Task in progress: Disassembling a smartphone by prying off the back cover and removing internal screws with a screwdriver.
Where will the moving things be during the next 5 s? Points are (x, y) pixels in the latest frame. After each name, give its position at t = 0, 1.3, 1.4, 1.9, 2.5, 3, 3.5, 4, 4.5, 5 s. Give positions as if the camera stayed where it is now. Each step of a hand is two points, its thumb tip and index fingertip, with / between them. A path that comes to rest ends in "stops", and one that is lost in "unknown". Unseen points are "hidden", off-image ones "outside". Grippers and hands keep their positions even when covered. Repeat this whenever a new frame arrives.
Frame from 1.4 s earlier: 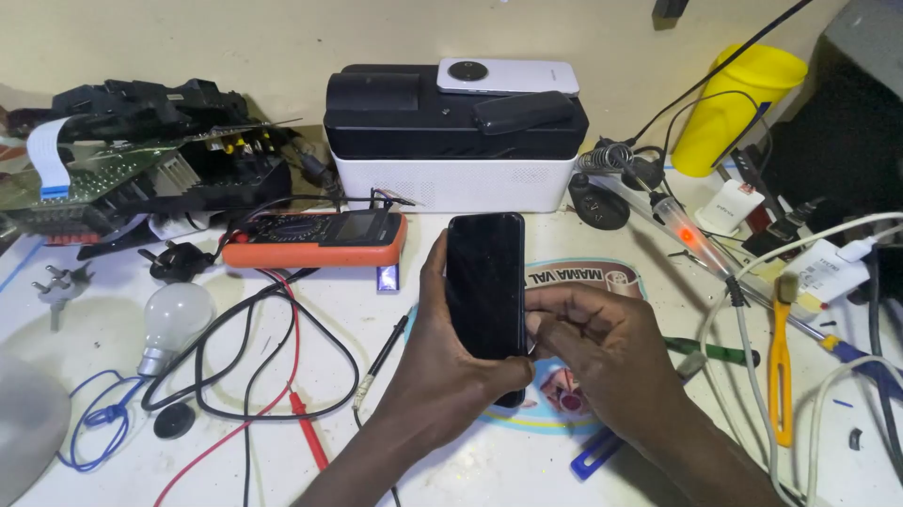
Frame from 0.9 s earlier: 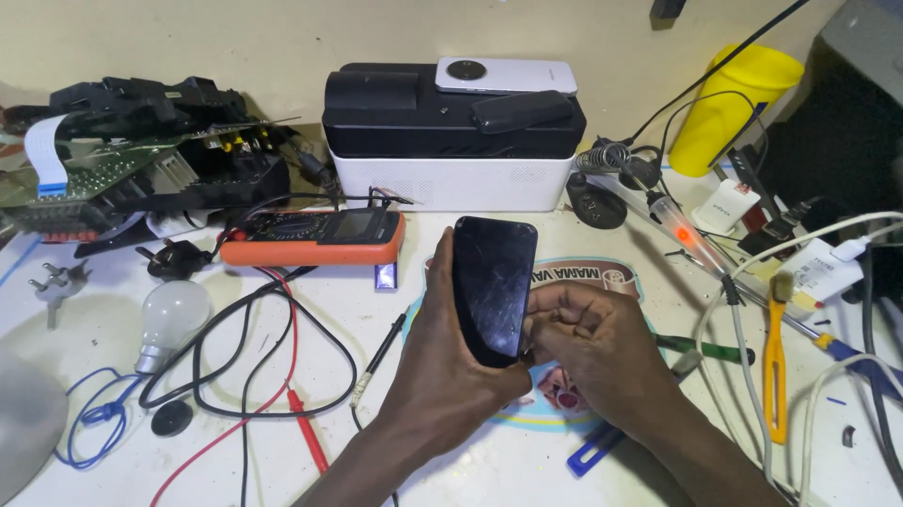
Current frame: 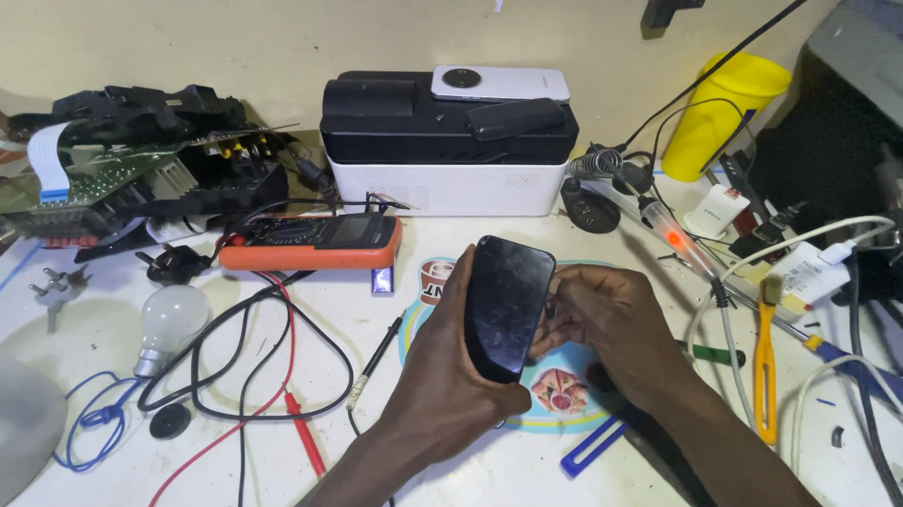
black smartphone body: (506, 314) (506, 327) (504, 327) (500, 328) (500, 334) (456, 302) (448, 299) (485, 324) (481, 253) (383, 281)
black phone back cover: hidden hidden hidden hidden (529, 335) (512, 332) (545, 309) (527, 306) (506, 303) (506, 303)
left hand: (524, 394)/(468, 243) (486, 407)/(502, 247) (486, 406)/(504, 246) (501, 403)/(487, 250) (514, 393)/(505, 269) (472, 315)/(484, 295) (448, 270)/(481, 262) (498, 311)/(514, 291) (449, 283)/(439, 263) (373, 244)/(412, 238)
right hand: (553, 286)/(529, 305) (576, 290)/(535, 294) (582, 291)/(534, 298) (572, 277)/(548, 273) (564, 279)/(549, 270) (560, 268)/(557, 260) (575, 271)/(580, 259) (558, 270)/(546, 256) (560, 283)/(568, 271) (498, 361)/(495, 359)

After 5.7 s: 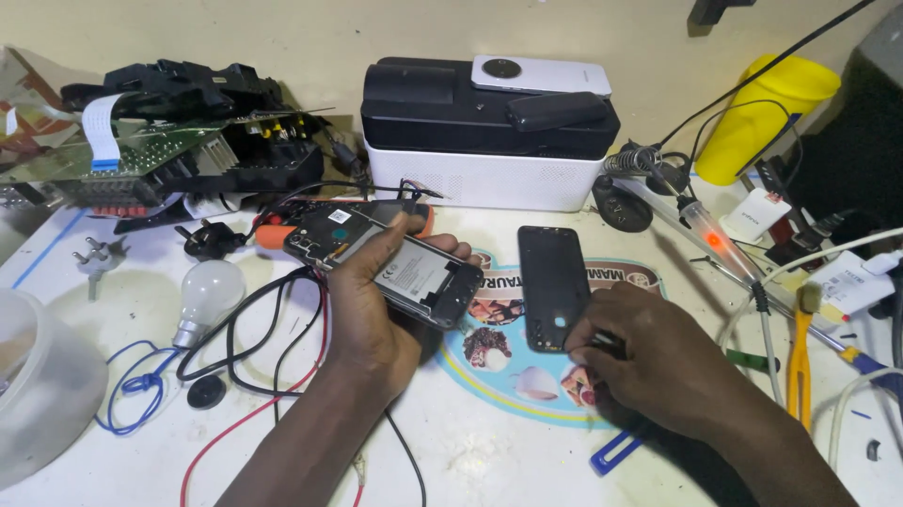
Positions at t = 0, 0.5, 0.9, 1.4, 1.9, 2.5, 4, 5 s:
black smartphone body: (388, 263) (399, 270) (393, 265) (386, 264) (454, 297) (472, 298) (487, 274) (467, 267)
green-handled screwdriver: (748, 361) (748, 361) (748, 361) (748, 361) hidden hidden (644, 236) (572, 306)
left hand: (405, 220)/(419, 223) (428, 229)/(428, 227) (389, 202)/(432, 214) (345, 192)/(436, 206) (404, 224)/(491, 259) (422, 233)/(510, 238) (441, 238)/(523, 238) (420, 232)/(500, 239)
right hand: (581, 356)/(573, 357) (514, 321)/(505, 292) (501, 337)/(502, 320) (519, 263)/(525, 259) (685, 301)/(666, 287) (645, 305)/(627, 287) (649, 265)/(644, 238) (564, 332)/(569, 308)

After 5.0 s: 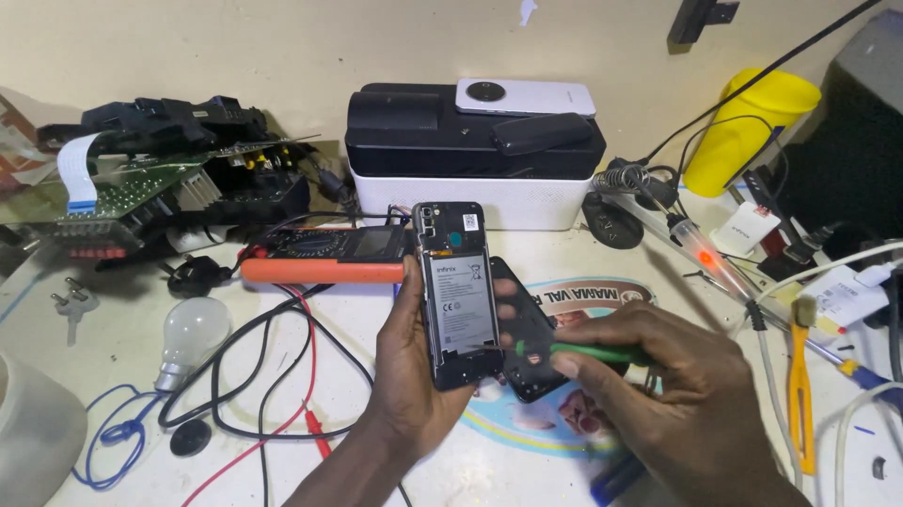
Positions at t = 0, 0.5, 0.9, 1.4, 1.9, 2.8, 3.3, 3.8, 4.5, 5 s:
green-handled screwdriver: (564, 352) (559, 369) (553, 367) (559, 362) (561, 366) (568, 356) (576, 350) (609, 320) (618, 305) (548, 383)
right hand: (560, 361)/(564, 336) (548, 372)/(550, 356) (544, 382)/(537, 358) (556, 374)/(533, 353) (561, 353)/(563, 391) (541, 376)/(546, 340) (559, 360)/(563, 340) (593, 310)/(598, 312) (610, 317)/(620, 299) (540, 390)/(532, 357)

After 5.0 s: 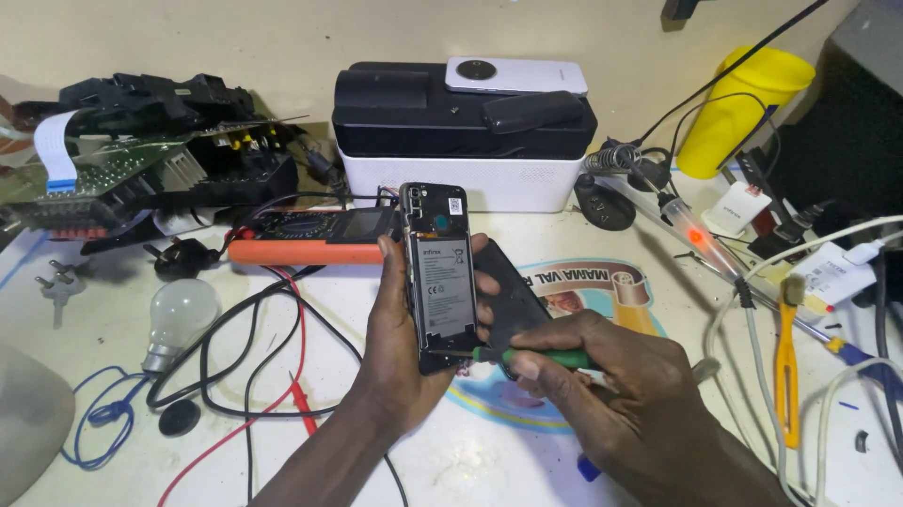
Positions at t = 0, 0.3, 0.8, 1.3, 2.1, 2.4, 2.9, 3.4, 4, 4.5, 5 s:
green-handled screwdriver: (532, 358) (530, 358) (528, 361) (531, 361) (543, 348) (543, 343) (544, 343) (550, 339) (584, 305) (617, 286) (572, 336)
left hand: (383, 239)/(486, 241) (385, 241)/(487, 243) (381, 241)/(479, 241) (390, 247)/(472, 240) (390, 245)/(470, 242) (391, 247)/(468, 243) (390, 245)/(468, 245) (390, 248)/(467, 246) (375, 242)/(469, 248) (381, 238)/(486, 242) (386, 233)/(482, 239)
right hand: (526, 367)/(519, 336) (526, 364)/(518, 339) (521, 375)/(502, 361) (527, 383)/(493, 336) (520, 382)/(522, 324) (524, 371)/(528, 323) (540, 366)/(539, 316) (546, 362)/(556, 296) (575, 315)/(580, 302) (602, 284)/(610, 286) (560, 340)/(559, 327)

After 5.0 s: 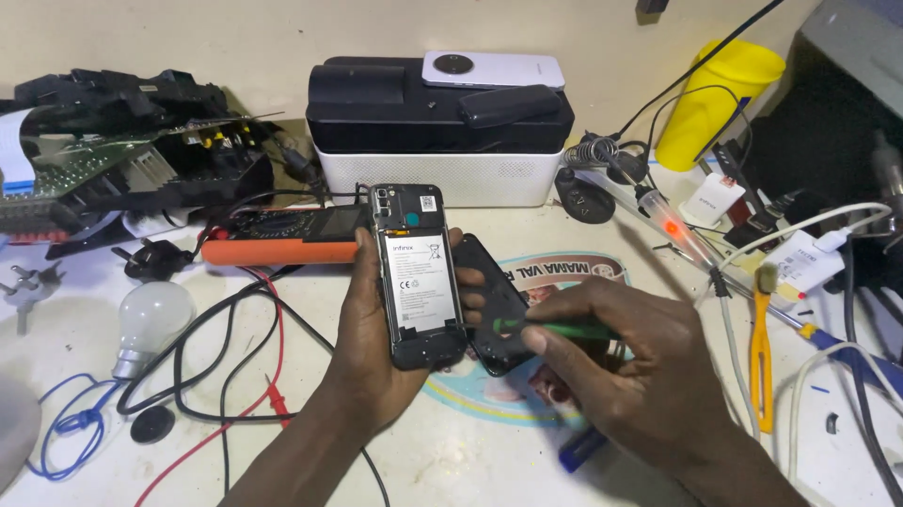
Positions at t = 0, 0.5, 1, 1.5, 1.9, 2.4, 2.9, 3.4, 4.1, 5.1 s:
black smartphone body: (418, 276) (413, 276) (412, 273) (421, 274) (416, 275) (417, 275) (416, 276) (405, 273) (427, 283) (510, 282)
green-handled screwdriver: (547, 330) (540, 334) (534, 333) (514, 338) (526, 332) (530, 323) (530, 321) (565, 292) (600, 255) (583, 279)
left hand: (361, 230)/(460, 235) (353, 232)/(455, 230) (352, 230)/(451, 231) (366, 234)/(456, 239) (361, 235)/(451, 237) (363, 236)/(450, 235) (360, 238)/(448, 236) (350, 234)/(442, 235) (370, 236)/(468, 252) (467, 266)/(463, 237)
right hand: (535, 334)/(535, 321) (521, 338)/(525, 328) (516, 346)/(514, 329) (556, 369)/(506, 360) (508, 349)/(503, 318) (526, 334)/(510, 318) (536, 337)/(510, 309) (553, 298)/(552, 284) (607, 265)/(597, 240) (516, 316)/(515, 308)

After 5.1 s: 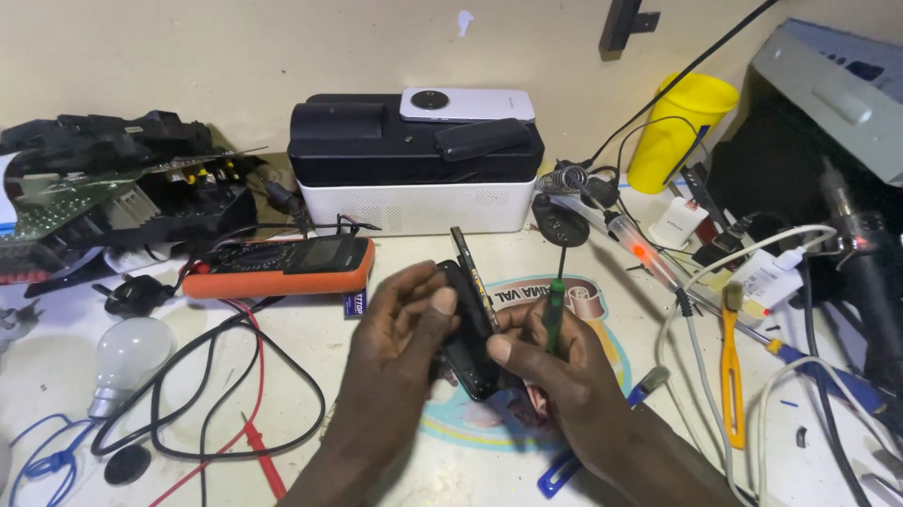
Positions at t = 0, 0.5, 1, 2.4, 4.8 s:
black smartphone body: (487, 310) (479, 315) (478, 318) (483, 312) (502, 296)
green-handled screwdriver: (556, 306) (544, 311) (544, 310) (548, 305) (568, 291)
white smartphone with round camera: (467, 104) (467, 104) (479, 104) (351, 45) hidden
left hand: (443, 297)/(441, 267) (416, 138)/(423, 64) (447, 126)/(454, 84) (314, 26)/(351, 43) unknown
right hand: (493, 343)/(493, 335) (491, 344)/(496, 347) (491, 344)/(500, 345) (494, 335)/(503, 340) (507, 314)/(503, 321)

